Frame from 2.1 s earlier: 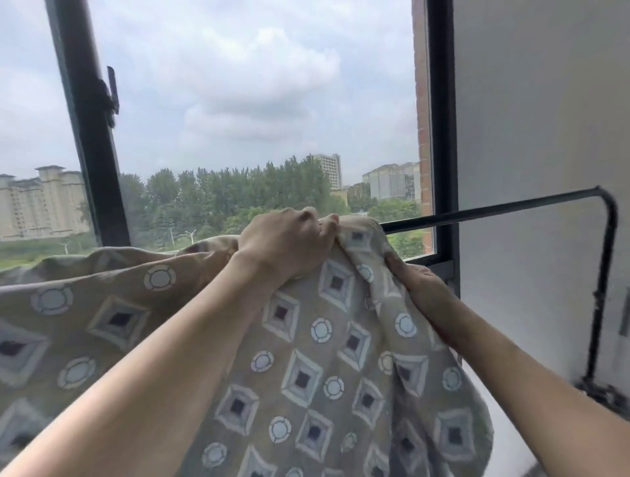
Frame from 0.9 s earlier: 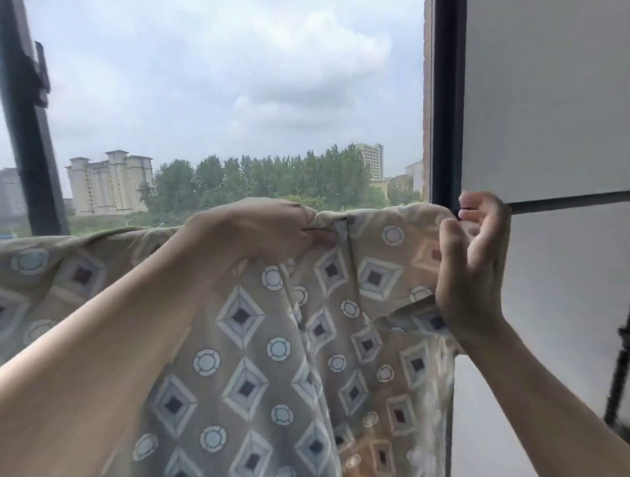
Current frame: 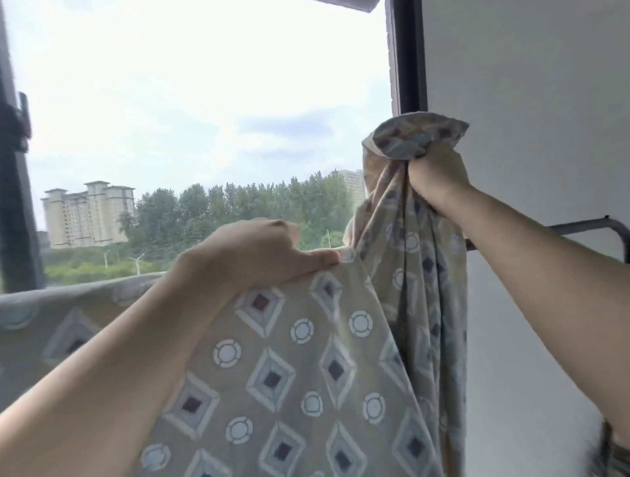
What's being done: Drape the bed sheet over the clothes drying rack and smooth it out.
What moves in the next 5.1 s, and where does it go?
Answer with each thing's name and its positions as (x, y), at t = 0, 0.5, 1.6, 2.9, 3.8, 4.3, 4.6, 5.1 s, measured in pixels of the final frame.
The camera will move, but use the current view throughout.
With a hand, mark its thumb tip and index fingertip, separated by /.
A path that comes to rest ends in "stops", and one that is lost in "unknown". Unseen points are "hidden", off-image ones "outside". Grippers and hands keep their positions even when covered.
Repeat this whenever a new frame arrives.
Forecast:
grey diamond-patterned bed sheet: (285, 364) (254, 372) (271, 364) (316, 363) (343, 369) (310, 381) (267, 359) (303, 379)
left hand: (340, 251)/(292, 255) (289, 269)/(268, 273) (246, 238)/(235, 258) (351, 246)/(335, 252) (337, 285)/(323, 271) (280, 317)/(298, 321) (253, 170)/(271, 180) (342, 273)/(331, 291)
right hand: (423, 156)/(412, 169) (360, 228)/(377, 234) (403, 205)/(409, 218) (394, 164)/(381, 164) (355, 227)/(374, 258) (353, 226)/(361, 246) (358, 226)/(363, 243) (373, 234)/(371, 232)

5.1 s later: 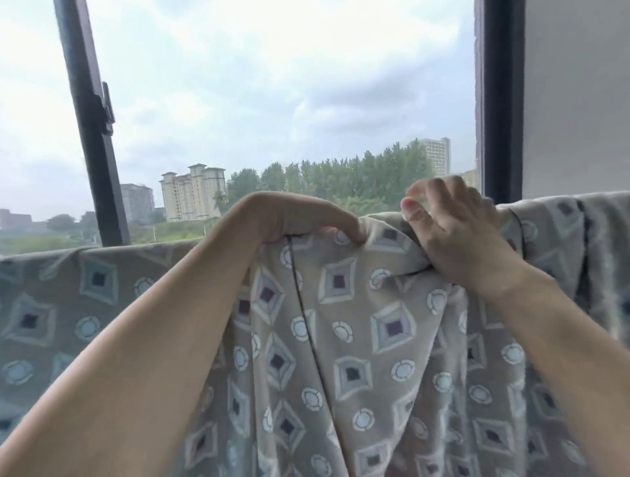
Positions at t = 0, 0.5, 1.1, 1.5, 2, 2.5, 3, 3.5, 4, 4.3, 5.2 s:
grey diamond-patterned bed sheet: (315, 354) (337, 346) (336, 324) (327, 333) (312, 361) (258, 323) (296, 336) (327, 340) (343, 339) (340, 328) (342, 329)
left hand: (365, 245)/(355, 265) (363, 258)/(362, 262) (363, 257)/(359, 252) (373, 236)/(361, 248) (309, 325)/(251, 317) (217, 130)/(228, 136) (336, 216)/(327, 240) (398, 230)/(383, 220) (388, 199)/(369, 234) (381, 201)/(351, 230) (362, 206)/(357, 227)
right hand: (408, 199)/(410, 199) (414, 240)/(411, 269) (375, 215)/(381, 225) (368, 195)/(393, 229) (373, 194)/(396, 227) (372, 196)/(386, 220) (380, 195)/(398, 227) (418, 184)/(412, 194) (495, 231)/(495, 260) (500, 207)/(487, 232) (396, 191)/(418, 224)

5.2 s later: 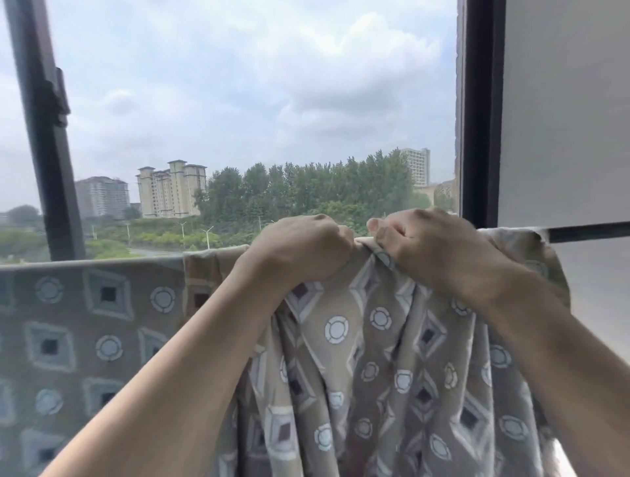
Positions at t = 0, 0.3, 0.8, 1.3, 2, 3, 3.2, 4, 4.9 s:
grey diamond-patterned bed sheet: (310, 364) (299, 391) (198, 405) (175, 373) (84, 420) (86, 412) (138, 397) (383, 379) (463, 364)
left hand: (338, 226)/(330, 250) (328, 273)/(312, 238) (192, 396)/(194, 420) (203, 227)/(207, 233) (32, 288)/outside (110, 239)/(104, 256) (186, 224)/(167, 270) (525, 249)/(457, 251) (578, 247)/(540, 236)
right hand: (374, 212)/(397, 248) (372, 215)/(386, 249) (231, 228)/(279, 271) (258, 215)/(292, 246) (206, 225)/(224, 250) (187, 215)/(199, 242) (251, 198)/(255, 220) (549, 230)/(589, 243) outside/(608, 250)

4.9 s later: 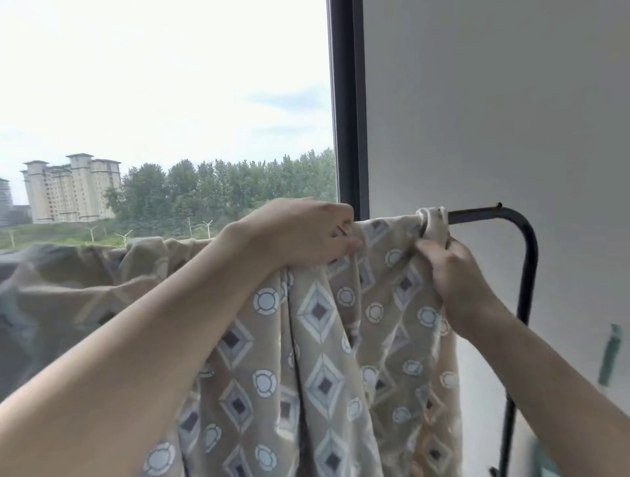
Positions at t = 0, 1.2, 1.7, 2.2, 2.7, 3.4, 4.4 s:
grey diamond-patterned bed sheet: (276, 359) (391, 328) (399, 326) (399, 346) (392, 339) (383, 340) (321, 338)
left hand: (364, 239)/(345, 230) (470, 191)/(440, 217) (487, 198)/(452, 216) (476, 192)/(459, 206) (463, 205)/(440, 203) (436, 208)/(413, 222) (318, 233)/(291, 245)
right hand: (412, 234)/(403, 240) (531, 200)/(525, 207) (546, 187)/(554, 187) (535, 203)/(555, 238) (540, 196)/(548, 217) (463, 192)/(465, 222) (396, 194)/(404, 229)

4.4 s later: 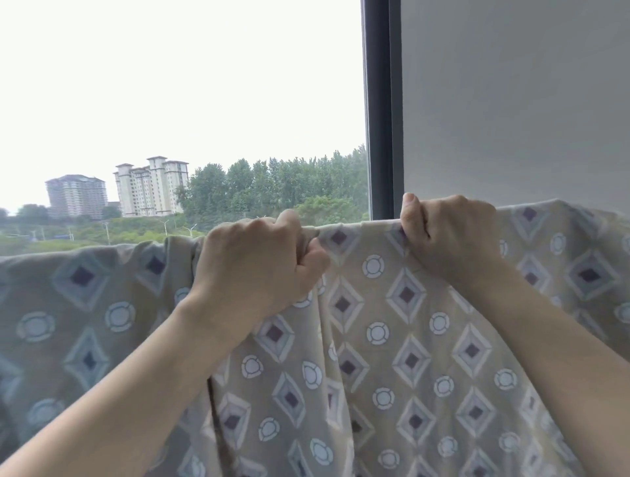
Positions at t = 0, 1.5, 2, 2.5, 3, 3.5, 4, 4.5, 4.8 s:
grey diamond-patterned bed sheet: (315, 354) (394, 326) (419, 348) (372, 350) (340, 352) (287, 358) (242, 362) (171, 378) (138, 383)
left hand: (314, 237)/(285, 250) (420, 176)/(430, 177) (461, 190)/(432, 219) (375, 213)/(371, 223) (332, 207)/(338, 217) (294, 209)/(293, 221) (242, 217)/(247, 233) (184, 237)/(182, 246) (111, 249)/(114, 249)
right hand: (414, 192)/(426, 233) (600, 144)/(601, 195) (478, 163)/(499, 202) (425, 190)/(456, 225) (402, 191)/(431, 228) (359, 190)/(384, 223) (295, 207)/(327, 243) (236, 206)/(267, 245) (253, 205)/(278, 250)

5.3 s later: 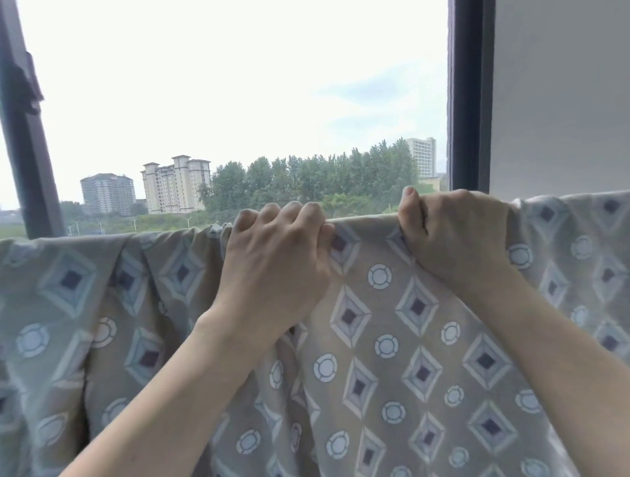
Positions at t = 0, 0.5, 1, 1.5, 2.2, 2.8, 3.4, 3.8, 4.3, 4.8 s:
grey diamond-patterned bed sheet: (315, 349) (289, 362) (221, 375) (136, 418) outside outside (33, 435) (34, 435) outside outside
left hand: (326, 219)/(316, 234) (287, 222)/(277, 231) (214, 228)/(216, 236) (179, 273)/(184, 223) (72, 356)/(18, 343) (27, 289)/(22, 257) outside (31, 238)/(40, 258) outside outside
right hand: (418, 182)/(428, 227) (393, 187)/(402, 221) (324, 195)/(343, 239) (239, 214)/(263, 220) (100, 263)/(137, 237) (126, 227)/(163, 220) (232, 210)/(256, 247) (148, 231)/(190, 245) (114, 228)/(152, 241) (52, 223)/(98, 249)

